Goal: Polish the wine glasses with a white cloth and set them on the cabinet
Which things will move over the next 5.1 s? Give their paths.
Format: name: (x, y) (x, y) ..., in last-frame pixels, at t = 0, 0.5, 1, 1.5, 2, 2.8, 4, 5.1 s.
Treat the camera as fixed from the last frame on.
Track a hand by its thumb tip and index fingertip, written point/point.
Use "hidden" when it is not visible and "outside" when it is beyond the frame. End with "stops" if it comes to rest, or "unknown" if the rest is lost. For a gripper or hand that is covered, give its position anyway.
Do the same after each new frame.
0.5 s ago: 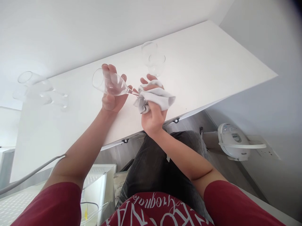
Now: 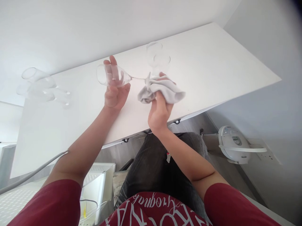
white cloth: (160, 93) (154, 89) (152, 101) (140, 103) (143, 88) (130, 111) (130, 94) (130, 97)
clear wine glass: (118, 75) (127, 86) (127, 87) (119, 83) (120, 84) (136, 93) (141, 74) (141, 74)
left hand: (111, 81)/(114, 64) (126, 91)/(125, 74) (121, 84)/(124, 72) (100, 86)/(120, 66) (102, 86)/(123, 69) (140, 99)/(141, 78) (112, 74)/(121, 81) (33, 109)/(46, 106)

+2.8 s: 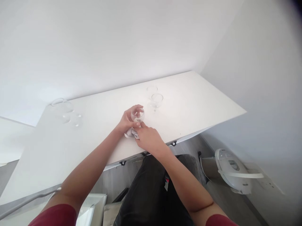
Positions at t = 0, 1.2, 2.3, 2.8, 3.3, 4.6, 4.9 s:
white cloth: (132, 133) (133, 119) (132, 121) (132, 120) (132, 120) (110, 144) (104, 145)
clear wine glass: (137, 117) (142, 101) (142, 101) (142, 101) (142, 101) hidden hidden
clear wine glass: (63, 117) (63, 117) (63, 117) (67, 126) (79, 130) (82, 146) (86, 144)
left hand: (141, 125)/(142, 108) (120, 104)/(126, 108) (50, 129)/(60, 127) (55, 122)/(73, 117) (75, 127)/(86, 126) (90, 143)/(98, 130) (89, 141)/(94, 128)
right hand: (138, 135)/(135, 127) (134, 122)/(137, 111) (132, 122)/(135, 110) (132, 123)/(136, 114) (128, 125)/(131, 120) (112, 147)/(107, 139) (101, 146)/(102, 136)

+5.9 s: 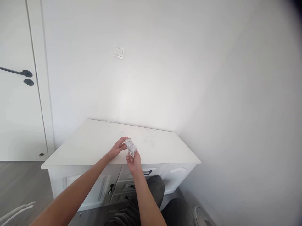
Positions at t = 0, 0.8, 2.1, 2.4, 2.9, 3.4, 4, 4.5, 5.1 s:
white cloth: (131, 148) (130, 148) (142, 153) (146, 153) (141, 152) (144, 155) (139, 160) (134, 165) (138, 166)
clear wine glass: (128, 144) (127, 144) (137, 149) (141, 153) (142, 154) (144, 158) (144, 161) (139, 155) (141, 156)
left hand: (128, 146)/(130, 141) (128, 146)/(129, 144) (123, 142)/(129, 144) (134, 158)/(127, 165) (139, 158)/(134, 167) (143, 169)/(137, 173) (142, 166)/(142, 168) (143, 152)/(139, 151) (140, 152)/(136, 148)
right hand: (131, 150)/(128, 147) (127, 155)/(128, 147) (140, 153)/(141, 150) (150, 149)/(147, 146) (146, 152)/(142, 153) (142, 155)/(148, 149) unknown

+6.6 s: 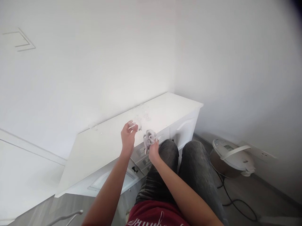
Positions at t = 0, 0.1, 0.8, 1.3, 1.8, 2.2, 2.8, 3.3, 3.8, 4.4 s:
white cloth: (150, 139) (156, 140) (156, 141) (153, 143) (150, 143) (147, 144) (147, 132) (146, 134) (155, 129) (157, 132)
clear wine glass: (134, 126) (131, 121) (138, 115) (140, 116) stops
clear wine glass: (94, 129) (94, 129) (94, 129) (94, 129) (94, 129) (95, 127) (135, 136) (140, 134) (150, 128) (153, 134)
left hand: (136, 125)/(132, 121) (136, 118)/(130, 115) (143, 116)/(136, 112) (143, 117)/(136, 115) (93, 129)/(96, 131) (90, 127)/(97, 124) (141, 132)/(138, 129) (145, 141)/(143, 131) (146, 135)/(142, 124) (149, 139)/(143, 148)
right hand: (152, 134)/(150, 137) (156, 135)/(156, 140) (157, 133)/(156, 141) (155, 134)/(153, 142) (152, 138)/(146, 141) (149, 136)/(150, 142) (148, 137)/(150, 135) (149, 136)/(147, 124) (157, 129)/(159, 122) (161, 134)/(156, 122)

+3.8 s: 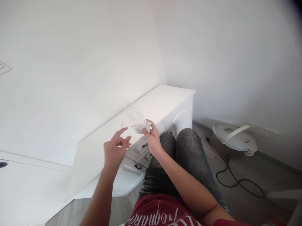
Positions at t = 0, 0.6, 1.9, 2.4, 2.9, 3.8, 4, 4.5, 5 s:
white cloth: (143, 128) (142, 132) (146, 135) (143, 141) (140, 135) (142, 136) (137, 137) (134, 139) (132, 143)
clear wine glass: (137, 127) (138, 134) (142, 136) (140, 143) (139, 137) (140, 136) (137, 134) (129, 136) (122, 139)
left hand: (131, 136)/(127, 126) (136, 139)/(132, 149) (140, 142)/(140, 153) (138, 150)/(136, 159) (143, 145)/(141, 150) (144, 146)/(141, 153) (142, 147)/(143, 147) (135, 137)/(130, 127) (128, 132)/(126, 129)
right hand: (143, 128)/(147, 120) (144, 133)/(140, 121) (144, 130)/(139, 127) (139, 142)/(137, 143) (134, 139)/(141, 126) (136, 140)/(142, 124) (132, 143)/(139, 125) (137, 148)/(133, 129) (130, 148)/(128, 132)

